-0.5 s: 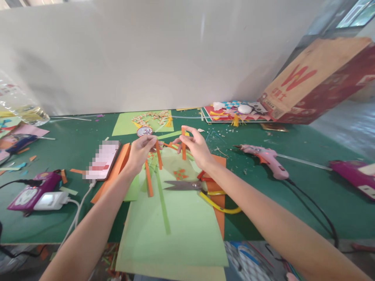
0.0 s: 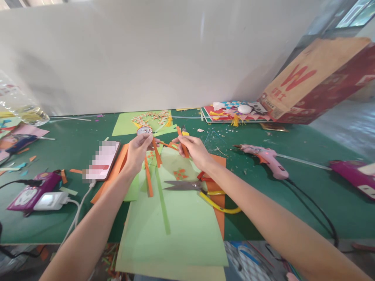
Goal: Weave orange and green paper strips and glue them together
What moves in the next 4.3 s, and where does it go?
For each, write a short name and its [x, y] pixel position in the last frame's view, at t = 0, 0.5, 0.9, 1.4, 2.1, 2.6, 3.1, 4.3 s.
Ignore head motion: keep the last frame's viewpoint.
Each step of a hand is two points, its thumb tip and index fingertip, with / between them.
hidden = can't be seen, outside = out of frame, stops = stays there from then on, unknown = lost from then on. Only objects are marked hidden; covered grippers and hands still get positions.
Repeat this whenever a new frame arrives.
woven orange and green paper strips: [164, 144] [164, 144] [164, 145] [163, 147] [163, 149] [165, 149] [167, 152] [167, 153]
left hand: [156, 134]/[155, 139] [160, 135]/[159, 142] [159, 136]/[158, 141] [162, 139]/[160, 142] [164, 140]/[162, 143] [167, 142]/[164, 143] [170, 144]/[167, 145] [169, 143]/[168, 146]
right hand: [176, 134]/[174, 142] [175, 136]/[172, 144] [174, 136]/[170, 146] [170, 141]/[167, 151] [167, 146]/[166, 158] [166, 147]/[169, 159] [163, 150]/[176, 161] [167, 149]/[177, 160]

